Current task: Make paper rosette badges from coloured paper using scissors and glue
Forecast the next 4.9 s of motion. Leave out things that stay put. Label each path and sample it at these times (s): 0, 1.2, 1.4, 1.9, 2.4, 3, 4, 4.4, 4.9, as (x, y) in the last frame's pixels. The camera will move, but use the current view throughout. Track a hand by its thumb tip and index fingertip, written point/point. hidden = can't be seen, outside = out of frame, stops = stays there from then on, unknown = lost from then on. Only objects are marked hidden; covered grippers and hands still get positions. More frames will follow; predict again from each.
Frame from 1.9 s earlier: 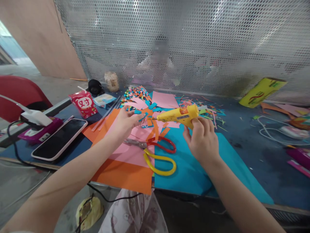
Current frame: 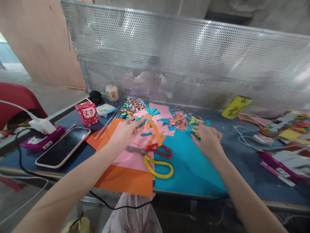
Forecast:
yellow hot glue gun: (200, 133) (210, 141) stops
paper rosette with pink tails: (148, 118) (155, 126) (155, 126) (139, 111) (129, 104) (142, 115) (143, 115) (140, 113) (153, 124)
scissors with red and yellow handles: (149, 154) (149, 154) (149, 154) (148, 153) (154, 148) (161, 142) stops
left hand: (142, 120)/(137, 117) (152, 129)/(141, 112) (152, 129)/(141, 113) (138, 114)/(124, 107) (128, 106)/(110, 93) (140, 114)/(127, 96) (141, 115)/(127, 96) (137, 114)/(128, 106) (148, 125)/(143, 115)
right hand: (191, 136)/(191, 132) (159, 138)/(163, 148) (160, 135)/(163, 147) (158, 162)/(153, 152) (159, 156)/(158, 148) (160, 152)/(163, 140) (160, 153)/(165, 148) (163, 146)/(165, 142) (156, 147)/(159, 147)

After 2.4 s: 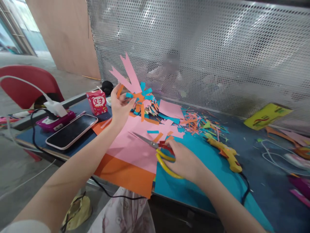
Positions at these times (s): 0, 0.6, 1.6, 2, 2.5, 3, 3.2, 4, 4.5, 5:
paper rosette with pink tails: (139, 97) (151, 111) (152, 111) (149, 108) (161, 122) (162, 124) (164, 125) (166, 127) (164, 126) (174, 130)
scissors with red and yellow handles: (159, 148) (167, 143) (166, 146) (166, 143) (167, 145) stops
left hand: (138, 99)/(121, 84) (149, 109)/(138, 89) (150, 110)/(137, 88) (145, 109)/(138, 99) (156, 122)/(152, 111) (159, 123)/(153, 109) (160, 124)/(153, 108) (163, 128)/(155, 106) (162, 126)/(156, 114) (158, 116)/(161, 124)
right hand: (163, 157)/(164, 149) (165, 153)/(170, 141) (164, 154)/(171, 150) (169, 148)/(172, 143) (161, 147)/(165, 148) (162, 146)/(164, 149) (160, 147)/(166, 154) (164, 139)/(177, 151) (176, 135)/(178, 146) (176, 135)/(177, 135)

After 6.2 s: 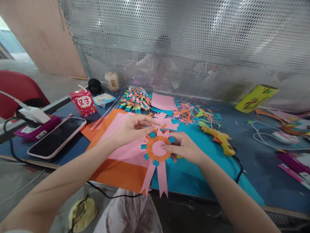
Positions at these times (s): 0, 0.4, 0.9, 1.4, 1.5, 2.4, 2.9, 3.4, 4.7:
paper rosette with pink tails: (159, 148) (160, 148) (162, 125) (160, 129) (160, 129) (157, 128) (166, 136) (161, 153) (194, 124)
left hand: (155, 129)/(158, 126) (157, 129)/(158, 129) (158, 136)/(157, 119) (159, 133)/(155, 119) (159, 132)/(155, 121) (159, 133)/(156, 123) (153, 115)/(155, 125) (154, 127)/(155, 129) (146, 129)/(154, 120)
right hand: (159, 147)/(163, 146) (159, 147)/(163, 147) (178, 129)/(171, 124) (174, 131)/(165, 123) (174, 131)/(165, 124) (170, 132)/(164, 127) (169, 134)/(168, 137) (161, 150)/(163, 148) (192, 121)/(198, 125)

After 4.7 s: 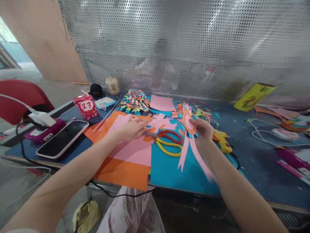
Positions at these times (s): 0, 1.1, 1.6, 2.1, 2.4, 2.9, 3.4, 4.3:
paper rosette with pink tails: (189, 122) (198, 120) (197, 121) (195, 122) (197, 121) (210, 119) (214, 116) (183, 127)
left hand: (145, 129)/(152, 120) (148, 126)/(151, 113) (149, 126)/(151, 112) (147, 127)/(150, 114) (149, 126)/(151, 116) (158, 113)/(157, 108) (173, 111)/(175, 105) (144, 119)/(146, 114)
right hand: (187, 120)/(193, 124) (196, 116)/(198, 117) (194, 118)/(195, 114) (193, 118)/(194, 115) (195, 118)/(196, 115) (204, 114)/(205, 117) (209, 113)/(208, 117) (182, 125)/(179, 121)

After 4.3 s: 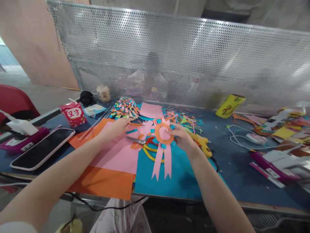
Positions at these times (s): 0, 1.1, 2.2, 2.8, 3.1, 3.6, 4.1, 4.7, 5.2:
yellow hot glue gun: (201, 142) (197, 138) (152, 113) (150, 114) (154, 113) (153, 116) (154, 117) (153, 120) (158, 119)
paper rosette with pink tails: (164, 133) (146, 143) stops
orange paper strip: hidden (137, 117) (144, 127) (144, 128) (145, 128) (144, 130) (144, 132) (143, 135) (144, 131)
left hand: (133, 126)/(135, 121) (136, 124)/(137, 122) (146, 134)/(143, 135) (145, 134)/(143, 135) (144, 132)/(143, 133) (142, 131)/(139, 133) (140, 133)/(137, 134) (136, 134)/(134, 136) (137, 133)/(135, 134)
right hand: (164, 132)/(163, 128) (193, 139)/(202, 141) (145, 123)/(155, 121) (143, 124)/(154, 120) (145, 125)/(159, 119) (148, 128)/(156, 122) (150, 131)/(153, 124) (152, 135)/(155, 128) (153, 132)/(157, 126)

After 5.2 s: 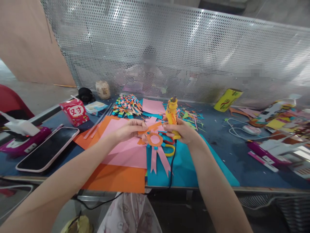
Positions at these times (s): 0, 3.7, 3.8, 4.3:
yellow hot glue gun: (171, 114) (198, 110) (194, 108) (175, 116)
orange paper strip: (154, 127) (144, 120) (144, 119) (138, 113)
left hand: (148, 129)/(144, 130) (144, 120)/(143, 122) (144, 121)/(143, 122) (142, 117)/(140, 118)
right hand: (163, 127)/(165, 122) (187, 118)/(197, 115) (185, 117)/(197, 114) (164, 127)/(178, 118)

